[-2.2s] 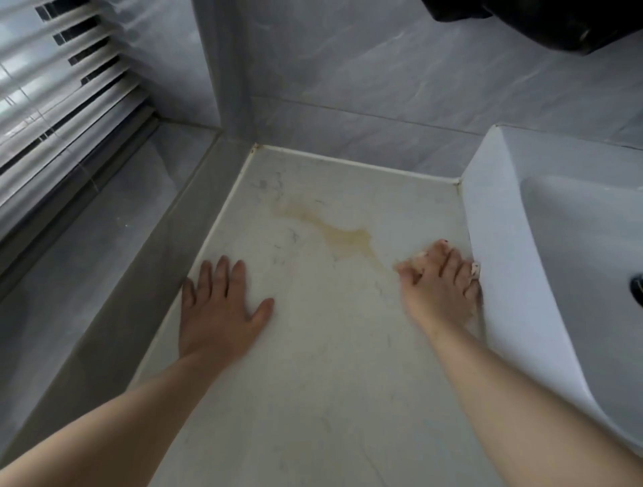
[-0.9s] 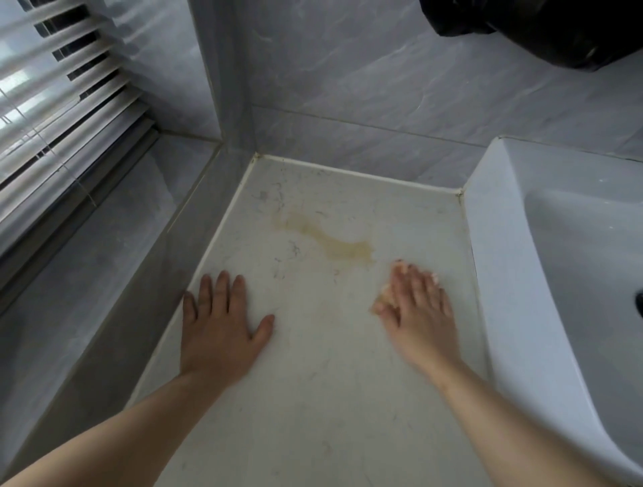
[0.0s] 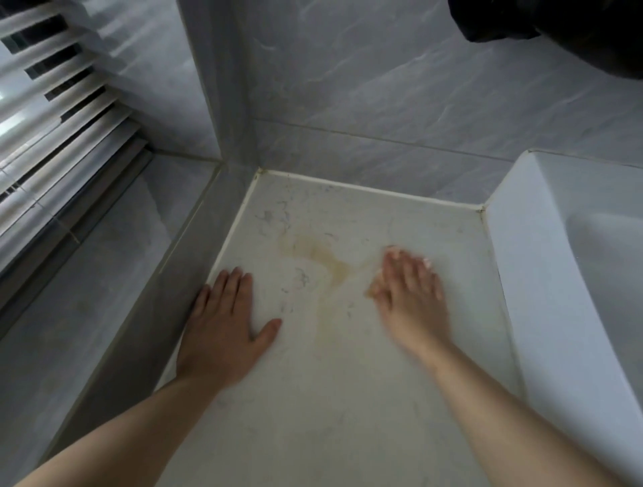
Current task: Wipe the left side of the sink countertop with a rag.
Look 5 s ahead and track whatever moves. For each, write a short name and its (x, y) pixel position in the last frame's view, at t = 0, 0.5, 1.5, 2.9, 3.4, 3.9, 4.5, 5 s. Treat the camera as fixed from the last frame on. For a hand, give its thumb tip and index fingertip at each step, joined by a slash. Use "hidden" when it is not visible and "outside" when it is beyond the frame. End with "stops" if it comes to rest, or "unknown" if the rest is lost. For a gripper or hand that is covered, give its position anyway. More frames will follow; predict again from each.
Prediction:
small peach patterned rag: (394, 273) (407, 264) (346, 267) (460, 237) (449, 217) (298, 183) (272, 202) (278, 235)
right hand: (377, 285)/(389, 253) (390, 271)/(408, 241) (342, 279)/(348, 241) (433, 237)/(463, 225) (420, 217)/(449, 208) (271, 193)/(290, 171) (263, 216)/(258, 190) (265, 250)/(260, 221)

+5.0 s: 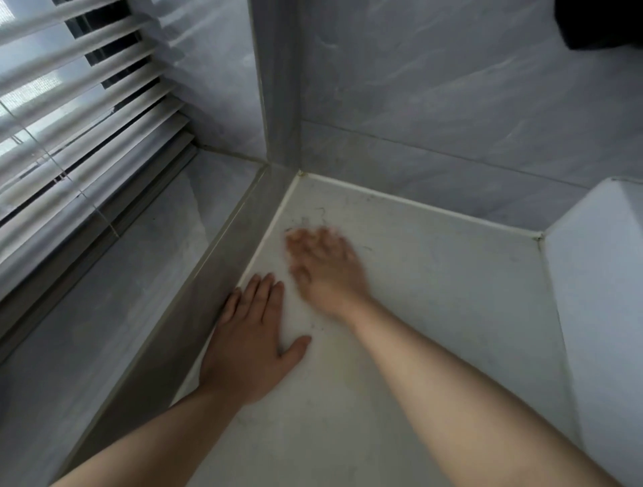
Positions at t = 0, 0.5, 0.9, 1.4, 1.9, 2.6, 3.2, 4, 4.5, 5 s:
small peach patterned rag: (313, 243) (383, 243) (498, 281) (443, 314) (388, 292) (529, 361) (390, 377) (528, 438) (386, 389) (426, 424)
left hand: (301, 333)/(270, 294) (301, 333)/(270, 292) (301, 333)/(269, 291) (299, 334)/(268, 290) (253, 371)/(238, 343) (245, 372)/(236, 344) (243, 411)/(228, 374) (244, 449)/(239, 399) (208, 484)/(206, 434) outside/(207, 443)
right hand: (298, 257)/(296, 227) (353, 263)/(361, 231) (474, 290)/(492, 265) (419, 336)/(427, 304) (355, 304)/(373, 271) (496, 365)/(522, 335) (369, 419)/(369, 368) (488, 458)/(509, 410) (352, 418)/(368, 364) (400, 462)/(413, 396)

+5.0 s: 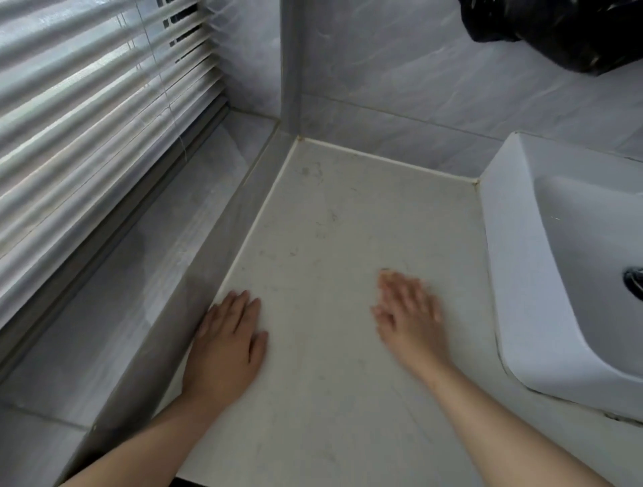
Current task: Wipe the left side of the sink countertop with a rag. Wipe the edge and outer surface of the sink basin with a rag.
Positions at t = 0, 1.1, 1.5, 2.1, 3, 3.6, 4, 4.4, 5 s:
small peach patterned rag: (396, 286) (385, 371) (580, 314) outside outside outside outside outside (611, 225)
left hand: (258, 330)/(249, 308) (327, 370)/(334, 352) (489, 309)/(477, 291) (624, 276)/(621, 261) (605, 287)/(613, 275) (598, 273)/(599, 263) (596, 272)/(596, 261) (628, 264)/(622, 247) (594, 172)/(609, 177)
right hand: (379, 306)/(387, 275) (384, 384)/(381, 360) (605, 281)/(596, 291) outside (633, 267)/(633, 298) (634, 283)/outside outside outside (639, 199)/(632, 206)

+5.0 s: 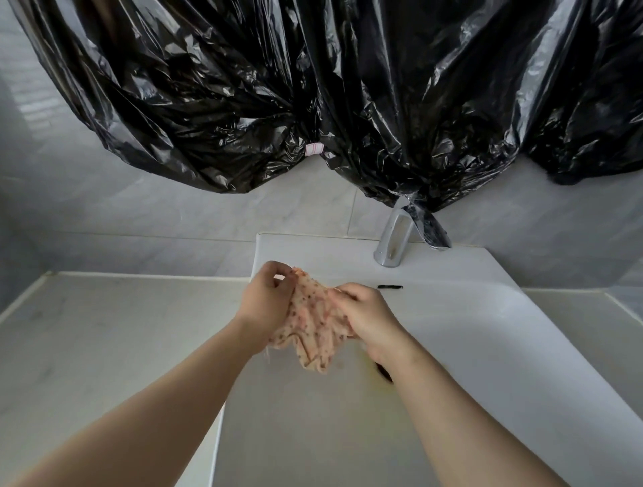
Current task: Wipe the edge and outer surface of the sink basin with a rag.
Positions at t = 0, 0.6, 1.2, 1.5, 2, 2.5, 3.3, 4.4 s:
small peach patterned rag: (312, 321) (295, 264) (326, 242) (299, 237) (284, 243) (306, 246) (340, 253) (353, 243)
left hand: (288, 271)/(295, 275) (280, 277)/(257, 268) (279, 278)/(256, 271) (278, 282)/(257, 274) (276, 281)/(259, 274) (279, 282)/(258, 274) (277, 280)/(256, 274) (277, 280)/(271, 255)
right hand: (328, 290)/(324, 299) (301, 260)/(306, 251) (305, 246)/(308, 240) (288, 248)/(281, 237) (257, 261)/(250, 252) (290, 255)/(291, 242) (324, 259)/(333, 253) (317, 249)/(322, 236)

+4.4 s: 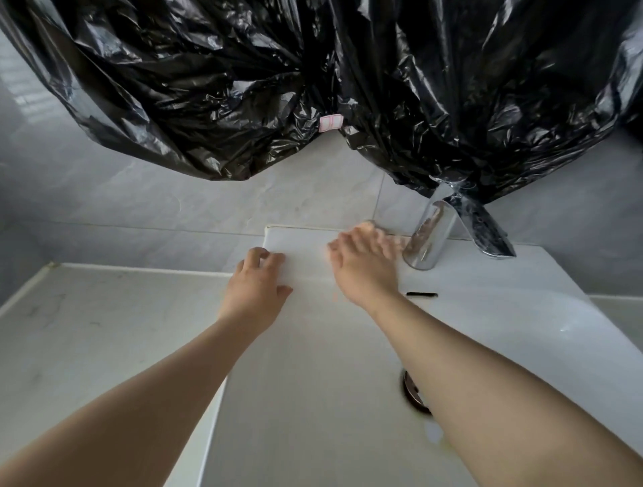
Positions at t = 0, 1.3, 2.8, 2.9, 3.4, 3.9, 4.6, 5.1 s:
small peach patterned rag: (376, 239) (488, 242) (548, 258) (542, 259) (539, 269) (562, 293) outside outside
left hand: (284, 282)/(278, 252) (431, 295)/(396, 237) (506, 319)/(486, 267) (507, 310)/(491, 261) (509, 309)/(494, 260) (526, 329)/(502, 274) (580, 449)/(557, 393) outside/(569, 426)
right hand: (333, 245)/(339, 229) (481, 252)/(473, 235) (529, 256)/(531, 264) (528, 257)/(532, 252) (562, 272)/(543, 270) (581, 300)/(574, 297) outside outside

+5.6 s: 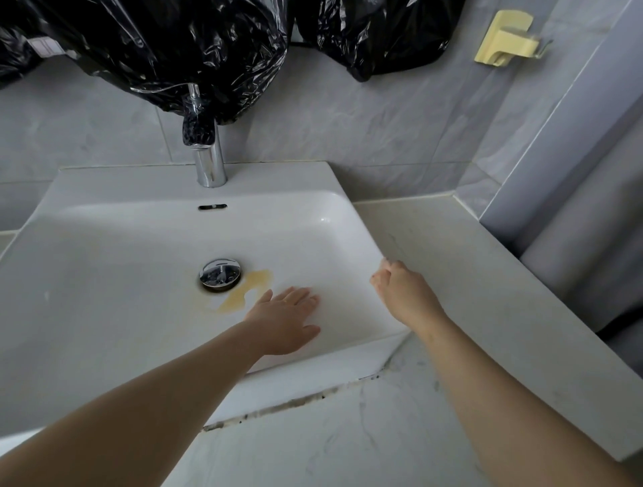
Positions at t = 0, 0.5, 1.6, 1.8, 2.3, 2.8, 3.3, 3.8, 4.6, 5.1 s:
small peach patterned rag: (382, 273) (401, 317) (375, 243) (366, 224) (339, 185) (338, 184) (340, 190) (342, 193) (345, 197) (344, 199)
left hand: (318, 321)/(318, 289) (314, 330)/(317, 296) (339, 253)/(325, 231) (344, 219)/(322, 195) (334, 186)/(324, 172) (329, 191)/(319, 182) (329, 191)/(319, 181) (329, 191)/(320, 181) (339, 220)/(336, 200) (346, 230)/(337, 215)
right hand: (381, 271)/(381, 277) (394, 286)/(391, 296) (371, 233)/(355, 236) (362, 224)/(360, 221) (337, 181)/(327, 185) (333, 180)/(314, 187) (333, 190)/(319, 195) (342, 201)/(325, 204) (348, 195)/(328, 199) (346, 196)/(326, 199)

